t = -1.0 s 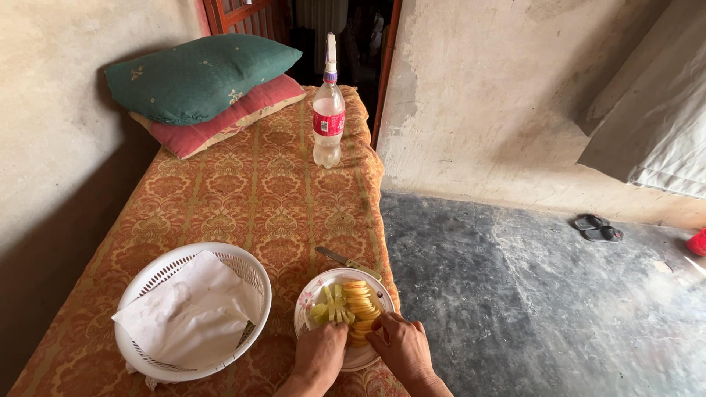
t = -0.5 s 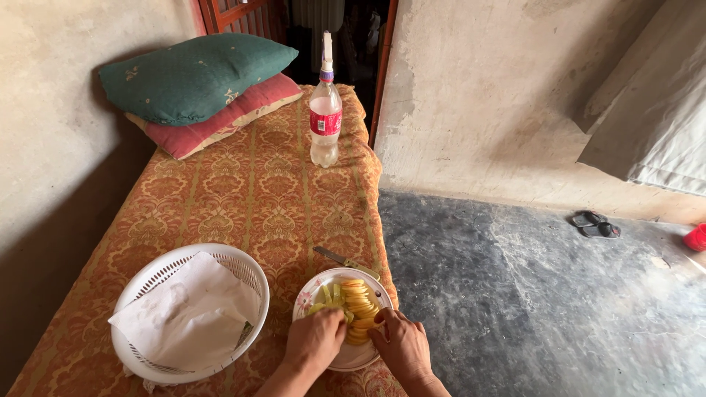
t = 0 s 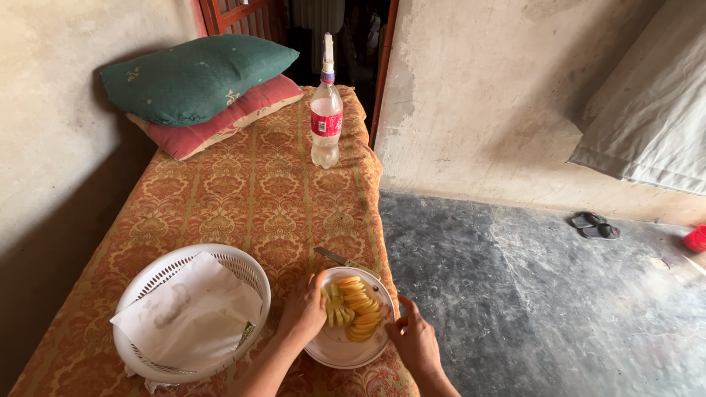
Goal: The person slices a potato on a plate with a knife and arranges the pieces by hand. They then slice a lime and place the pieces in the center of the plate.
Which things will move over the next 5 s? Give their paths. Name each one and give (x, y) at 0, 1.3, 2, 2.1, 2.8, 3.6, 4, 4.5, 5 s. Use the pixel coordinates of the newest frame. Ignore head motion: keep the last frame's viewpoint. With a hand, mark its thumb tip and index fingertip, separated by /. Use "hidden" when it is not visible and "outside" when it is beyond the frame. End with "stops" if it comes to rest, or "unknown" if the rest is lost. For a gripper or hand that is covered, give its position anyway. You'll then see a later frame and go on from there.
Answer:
row of potato slices: (361, 308) (349, 295) (345, 296) (344, 297) (349, 297) (339, 282) stops
left hand: (320, 296)/(320, 269) (319, 298)/(315, 299) (316, 309)/(310, 287) (317, 312)/(311, 283) (326, 286)/(307, 271) (320, 289)/(321, 264) (311, 289)/(330, 260) (312, 289)/(334, 263) (316, 285)/(330, 263)
right hand: (390, 325)/(402, 298) (375, 311)/(378, 296) (354, 306)/(361, 283) (351, 309)/(359, 282) (367, 283)/(386, 264) (347, 294)/(349, 266) (355, 286)/(347, 269) stops

